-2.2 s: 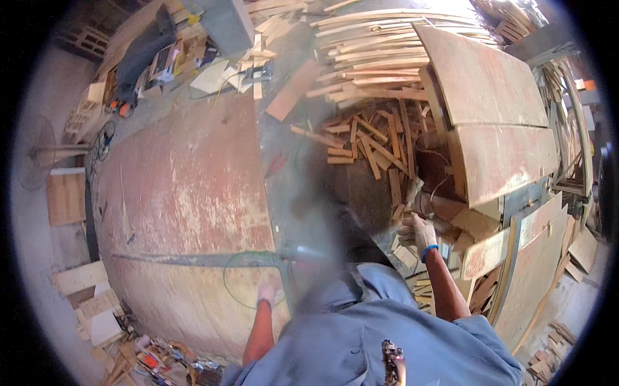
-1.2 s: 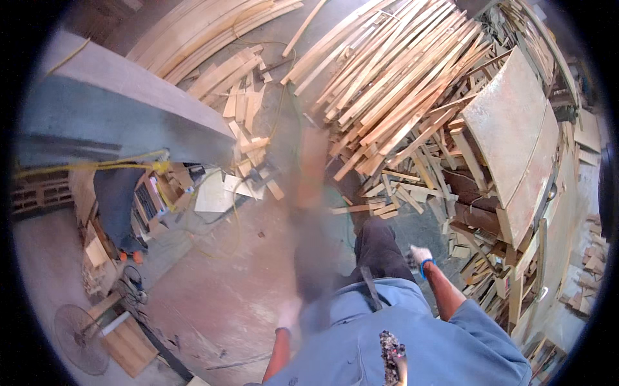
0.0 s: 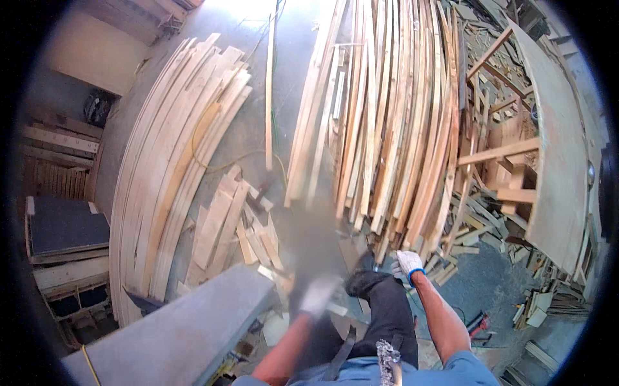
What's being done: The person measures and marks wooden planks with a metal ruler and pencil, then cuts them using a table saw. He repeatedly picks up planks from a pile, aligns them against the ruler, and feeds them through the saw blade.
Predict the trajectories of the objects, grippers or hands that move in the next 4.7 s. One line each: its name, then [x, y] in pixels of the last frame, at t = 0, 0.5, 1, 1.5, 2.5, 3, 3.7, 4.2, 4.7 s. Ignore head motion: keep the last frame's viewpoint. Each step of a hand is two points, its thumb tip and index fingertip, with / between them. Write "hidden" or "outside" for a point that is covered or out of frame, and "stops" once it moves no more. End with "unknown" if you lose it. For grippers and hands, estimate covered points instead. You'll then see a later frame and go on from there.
long wooden strip: [270, 82] [270, 82] [272, 99] [300, 115] [353, 155] [338, 160] [332, 149] [337, 162] [333, 162]
long pale wooden strip: hidden hidden hidden hidden hidden [316, 114] [328, 140] [333, 153] [334, 149]
left hand: [340, 286]/[341, 284] [305, 186]/[302, 186] [272, 165]/[264, 165] [303, 157]/[324, 152] [360, 149]/[371, 157] [308, 167]/[303, 157] [327, 185]/[331, 182] [336, 173]/[329, 172] [337, 164]/[330, 162]
right hand: [398, 251]/[393, 259] [383, 207]/[388, 213] [393, 199]/[397, 209] [385, 189]/[389, 198] [365, 264]/[371, 261] [357, 230]/[359, 229] [328, 179]/[330, 185] [334, 180]/[333, 182] [327, 188]/[330, 191]

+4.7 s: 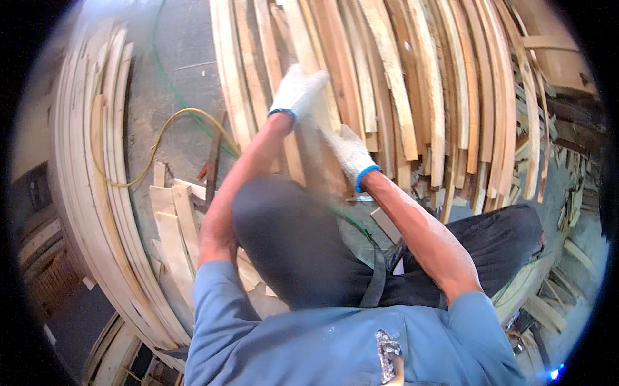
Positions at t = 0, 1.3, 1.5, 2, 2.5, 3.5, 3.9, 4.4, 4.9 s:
long pale wooden strip: [304, 48] [310, 19] [320, 22] [329, 65] hidden hidden hidden hidden hidden
long pale wooden strip: [274, 63] [274, 63] [270, 33] [297, 69] [310, 48] [304, 9] [314, 12] [313, 11] [317, 22]
long pale wooden strip: hidden hidden hidden hidden hidden [229, 18] [234, 14] [232, 12] [250, 15]
left hand: [321, 74]/[304, 77] [258, 111]/[259, 106] [291, 108]/[297, 96] [298, 96]/[308, 88] [326, 94]/[315, 77] [268, 126]/[261, 120] [266, 119]/[254, 114] [258, 120]/[240, 110] [284, 118]/[277, 123]
right hand: [319, 129]/[324, 131] [337, 133]/[341, 140] [338, 131]/[348, 140] [331, 126]/[348, 134] [327, 131]/[347, 126] [341, 134]/[354, 125] [349, 134]/[360, 123] [348, 135]/[357, 127] [342, 135]/[354, 128]

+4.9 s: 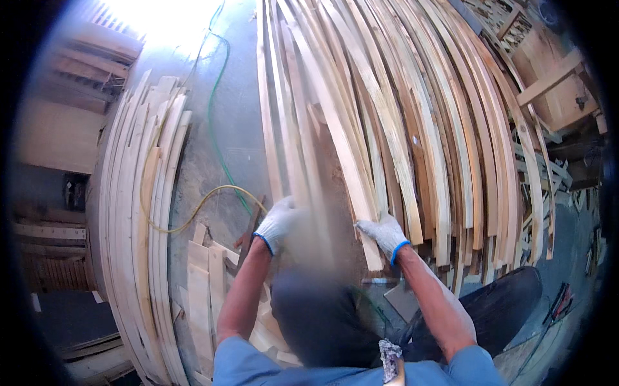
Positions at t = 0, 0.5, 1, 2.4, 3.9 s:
long pale wooden strip: [286, 116] [335, 163] [336, 171] hidden hidden
left hand: [310, 208]/[305, 211] [361, 234]/[348, 238] [356, 209]/[342, 221] [476, 222]/[447, 216] unknown
right hand: [357, 225]/[370, 218] [363, 211]/[358, 216] [359, 211]/[354, 215] unknown

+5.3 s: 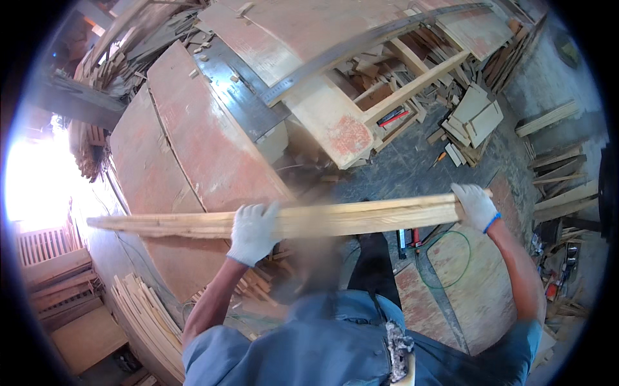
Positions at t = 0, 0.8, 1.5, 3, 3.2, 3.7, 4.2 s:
bundle of wooden strips: [305, 221] [325, 126] [324, 130] [212, 166] [190, 164] stops
left hand: [277, 230]/[276, 205] [304, 164]/[290, 134] [292, 172]/[278, 138] [209, 195]/[190, 168] [181, 197]/[163, 176] [364, 192]/[363, 190] [337, 164]/[344, 151]
right hand: [459, 206]/[456, 188] [387, 76]/[384, 61] [393, 76]/[379, 79] [243, 143]/[241, 133] [208, 148]/[206, 138] [202, 144]/[202, 136] [210, 148]/[207, 134]

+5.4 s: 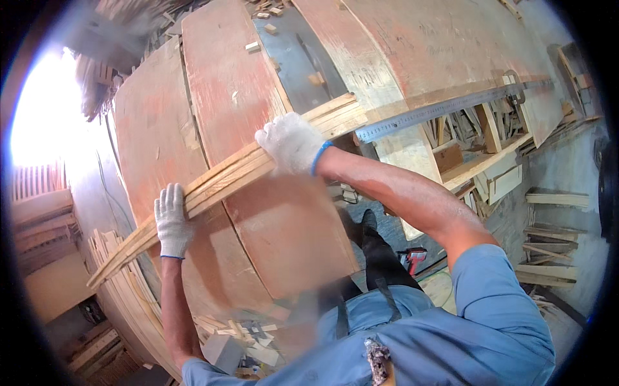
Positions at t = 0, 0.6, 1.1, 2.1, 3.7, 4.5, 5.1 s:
bundle of wooden strips: [224, 179] [218, 167] [215, 152] [211, 130] [359, 101] [404, 99] [349, 98]
left hand: [194, 215]/[175, 185] [186, 208]/[172, 173] [179, 191]/[168, 158] [172, 172]/[164, 139] [241, 177]/[227, 153] [298, 148]/[296, 112] [424, 77]/[409, 70]
right hand: [273, 168]/[270, 143] [264, 159]/[266, 139] [256, 147]/[258, 126] [248, 123]/[250, 104] [436, 89]/[433, 71] [463, 75]/[463, 70] [455, 71]/[454, 58]

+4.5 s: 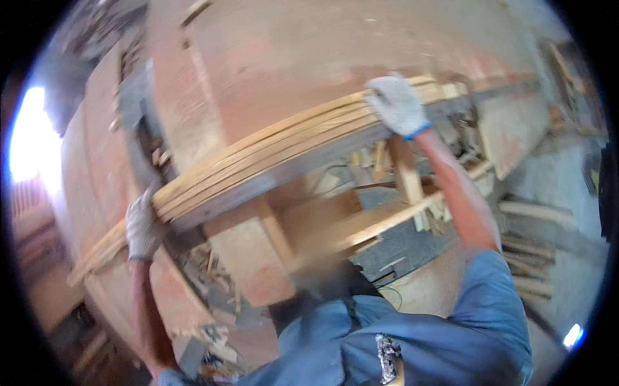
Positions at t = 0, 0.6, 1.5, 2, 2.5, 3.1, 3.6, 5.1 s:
bundle of wooden strips: [251, 157] [197, 162] [178, 170] [188, 158] [194, 142] [255, 101] [290, 166] [284, 206]
bundle of wooden strip offcuts: hidden hidden hidden hidden hidden [124, 252] [145, 292] [141, 288]
sliding saw table with metal ruler: [324, 154] [324, 154] [282, 144] [276, 143] [273, 135] [276, 117] [307, 189] [314, 224]
left hand: [158, 219]/[151, 187] [277, 124]/[254, 117] [251, 153]/[231, 140] [139, 204]/[121, 181] [140, 199]/[126, 179] [161, 255]/[154, 240] [203, 312]/[198, 297] [212, 321]/[205, 302]
right hand: [372, 96]/[374, 87] [357, 91]/[360, 71] [310, 141]/[291, 100] [310, 134]/[291, 97] [310, 123]/[290, 91] [296, 77]/[314, 74] [325, 141]/[342, 132] [349, 197]/[345, 181]

